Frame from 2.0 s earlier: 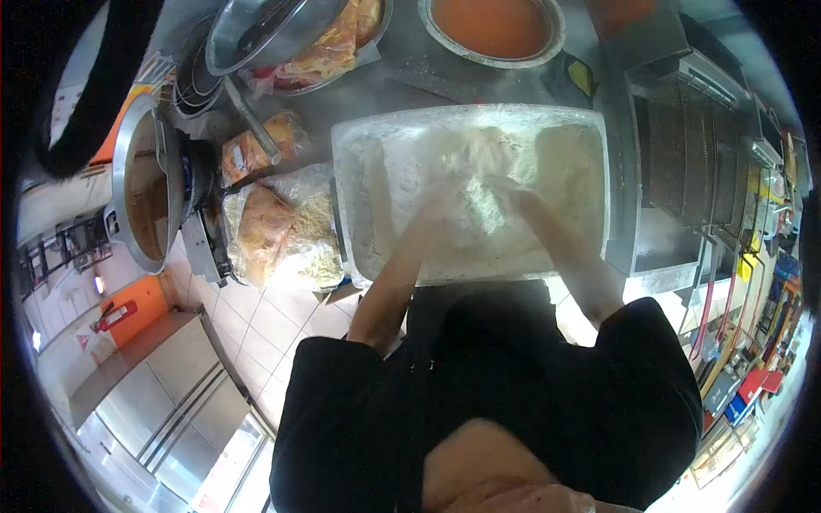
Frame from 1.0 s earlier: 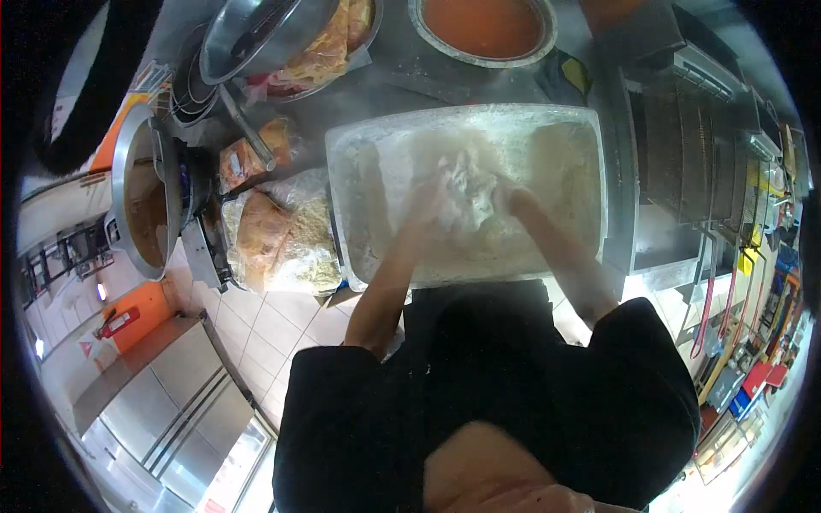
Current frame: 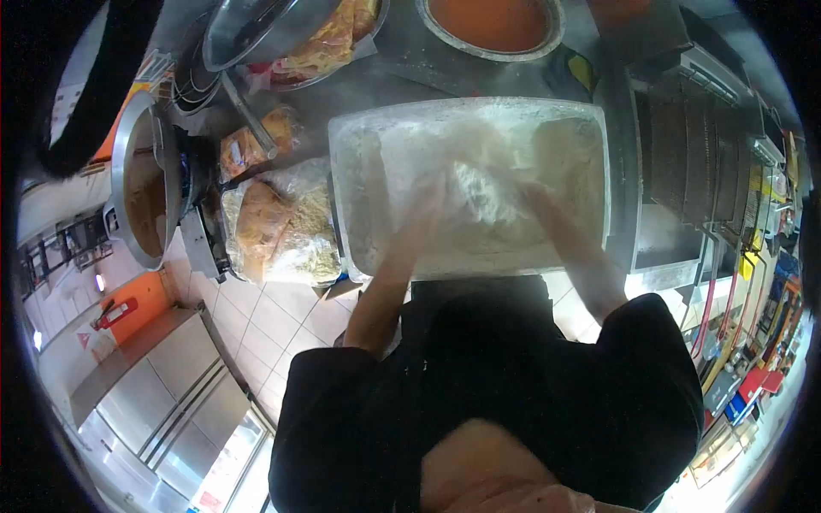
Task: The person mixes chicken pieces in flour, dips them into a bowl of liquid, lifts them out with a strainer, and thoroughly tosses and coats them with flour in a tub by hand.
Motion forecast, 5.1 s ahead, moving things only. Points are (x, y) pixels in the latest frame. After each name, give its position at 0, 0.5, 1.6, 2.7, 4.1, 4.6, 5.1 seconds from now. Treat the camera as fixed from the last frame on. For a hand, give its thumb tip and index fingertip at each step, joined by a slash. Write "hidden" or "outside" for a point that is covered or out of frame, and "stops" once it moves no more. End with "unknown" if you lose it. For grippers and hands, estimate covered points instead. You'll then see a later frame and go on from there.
left hand: (440, 173)/(449, 182) (420, 159)/(408, 140) (487, 135)/(508, 131) (224, 290)/(229, 283) (228, 272)/(227, 271) (233, 272)/(228, 271) (222, 275)/(223, 274)
right hand: (501, 186)/(495, 164) (518, 161)/(513, 134) (518, 161)/(513, 150) (548, 168)/(529, 165) (548, 229)/(538, 214) (563, 242)/(550, 230) (547, 228)/(534, 216)

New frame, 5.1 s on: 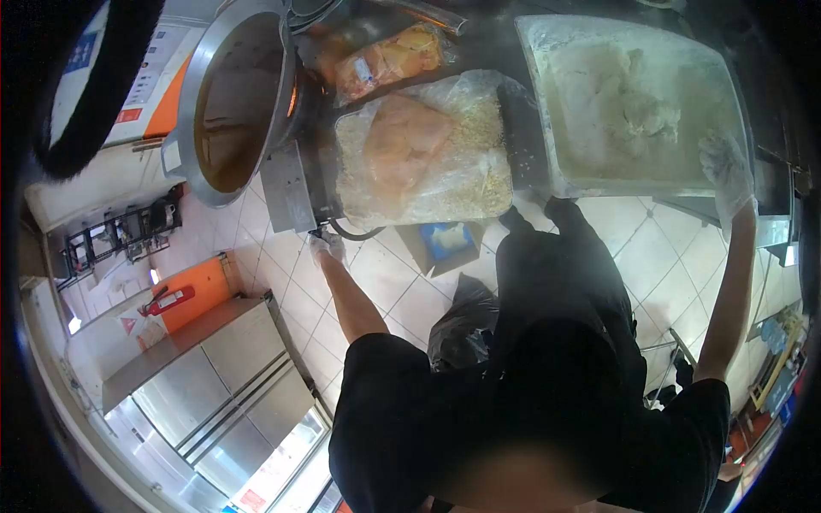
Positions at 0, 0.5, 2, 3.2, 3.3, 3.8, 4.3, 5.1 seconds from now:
floured chicken piece: hidden hidden hidden (687, 89) (692, 88) hidden outside outside
left hand: (320, 230)/(320, 230) (327, 233)/(325, 231) (653, 129)/(638, 113) (629, 88)/(632, 79) (622, 83)/(623, 74) (619, 88)/(604, 80) (624, 87)/(604, 82) (633, 92)/(628, 87)
right hand: (726, 142)/(710, 134) (723, 136)/(707, 129) (689, 95)/(687, 91) (669, 77)/(669, 74) (677, 80)/(677, 80) unknown

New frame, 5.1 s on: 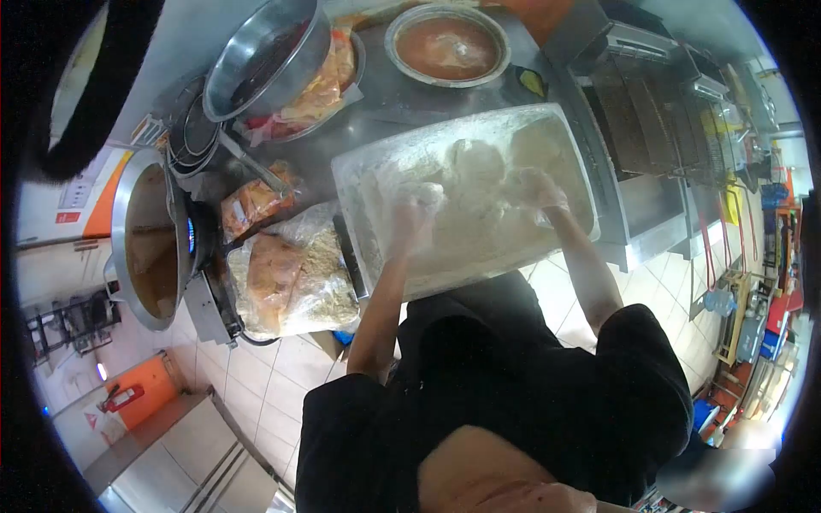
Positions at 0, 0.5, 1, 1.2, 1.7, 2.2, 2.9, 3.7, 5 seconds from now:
floured chicken piece: hidden hidden hidden hidden (503, 170) (519, 146) (446, 45) (448, 53) hidden
floured chicken piece: hidden hidden hidden hidden hidden hidden hidden (518, 200) (494, 56)
left hand: (432, 201)/(430, 196) (436, 192)/(432, 188) (439, 182)/(434, 188) (443, 186)/(437, 190) (478, 188)/(478, 179) (404, 191)/(394, 177) (407, 204)/(394, 194) (422, 192)/(413, 189) (431, 206)/(421, 200)
right hand: (511, 189)/(515, 190) (499, 207)/(501, 198) (511, 197)/(509, 201) (507, 207)/(506, 201) (499, 180)/(500, 173) (508, 139)/(507, 141) (470, 50)/(470, 50) (521, 194)/(527, 187) (496, 44)/(498, 45)

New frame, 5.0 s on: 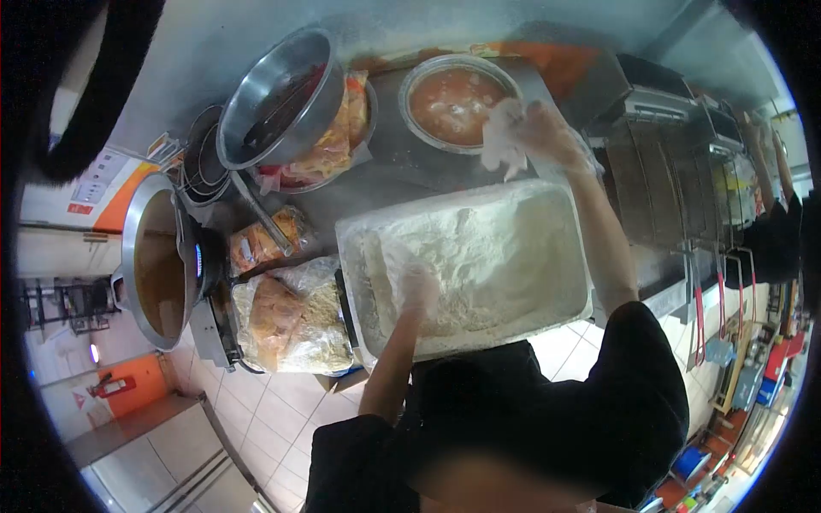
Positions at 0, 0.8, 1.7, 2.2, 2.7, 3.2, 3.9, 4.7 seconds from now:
floured chicken piece: hidden hidden (466, 244) (513, 251) (449, 111) (448, 126) stops
left hand: (429, 273)/(421, 265) (420, 285)/(410, 280) (461, 256)/(461, 244) (409, 239)/(405, 231) (454, 255)/(437, 240) (440, 269)/(441, 254) (456, 255)/(450, 251) (437, 271)/(431, 260)
right hand: (505, 128)/(507, 127) (456, 222)/(464, 216) (470, 266)/(464, 250) (502, 238)/(501, 233) (448, 102)/(449, 96) (482, 227)/(491, 227) (489, 271)/(491, 263) (474, 262)/(476, 264)

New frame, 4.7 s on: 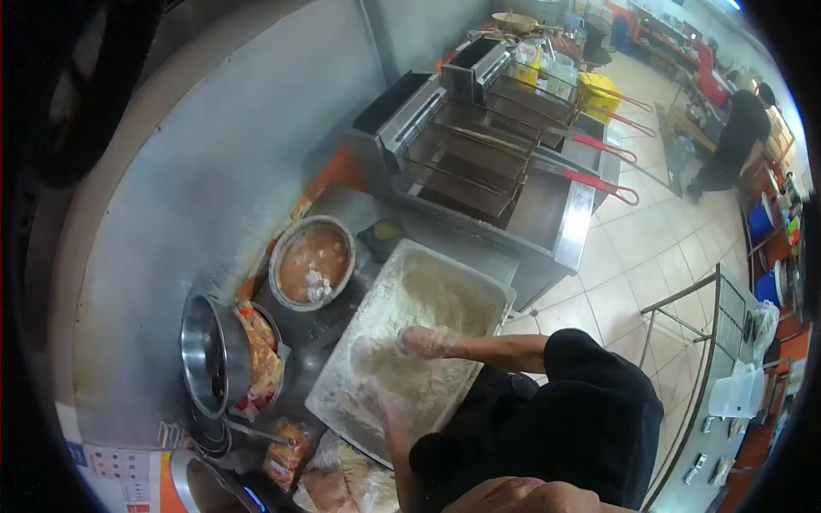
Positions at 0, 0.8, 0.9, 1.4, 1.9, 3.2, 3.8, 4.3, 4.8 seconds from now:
floured chicken piece: (404, 342) (305, 249) (290, 249) (295, 269) (295, 269) hidden hidden hidden hidden
left hand: (391, 378)/(383, 376) (419, 358)/(404, 352) (424, 356)/(409, 351) (388, 396)/(375, 403) (392, 380)/(382, 378) (375, 393)/(361, 393) (404, 337)/(396, 341) (321, 423)/(321, 420) (302, 425)/(296, 425)
right hand: (406, 351)/(410, 350) (292, 249)/(295, 248) (282, 247)/(286, 245) (325, 266)/(327, 263) (397, 366)/(396, 364) (429, 320)/(419, 309) (396, 331)/(397, 328) (461, 305)/(456, 301) (341, 305)/(346, 305)

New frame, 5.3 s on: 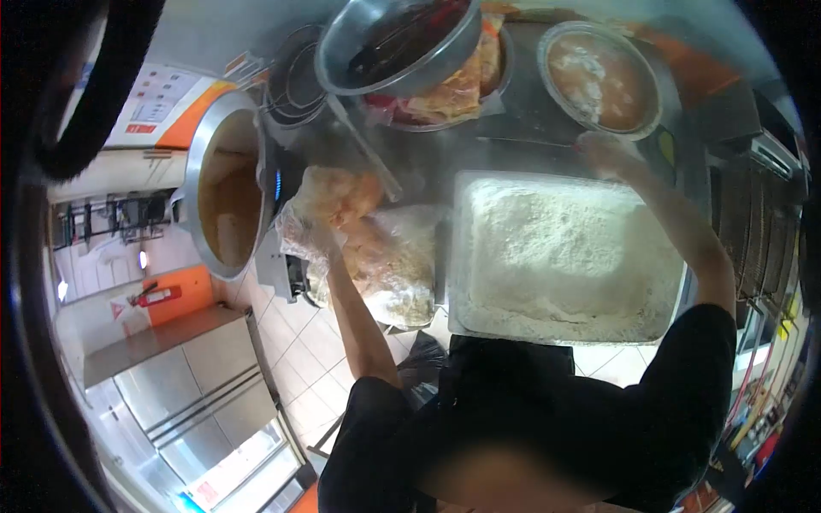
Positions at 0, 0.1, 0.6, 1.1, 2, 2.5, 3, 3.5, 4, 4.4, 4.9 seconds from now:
plastic bag of marinated chicken: (337, 196) (337, 194) (375, 136) (591, 179) (586, 189) (522, 150) (508, 139) (556, 176) (630, 261) (579, 271) (559, 232)
large knife with red handle: (541, 137) (545, 141) (602, 169) (637, 219) (546, 173) (602, 153) hidden hidden hidden hidden hidden
left hand: (309, 208)/(300, 203) (300, 199)/(291, 196) (282, 102)/(271, 79) (633, 177)/(635, 171) (602, 178)/(611, 170) (511, 140)/(509, 117) (492, 98)/(481, 87) (489, 27)/(512, 59) (670, 283)/(672, 260) (520, 266)/(519, 243) (516, 228)/(507, 212)
right hand: (587, 156)/(592, 156) (594, 155)/(603, 158) (643, 215)/(645, 209) (670, 301)/(647, 311) (586, 268)/(570, 266) (643, 218)/(640, 216) (602, 153)/(598, 117) (622, 229)/(624, 205) (610, 259)/(624, 227) (614, 264)/(626, 242) (662, 259)/(655, 244)

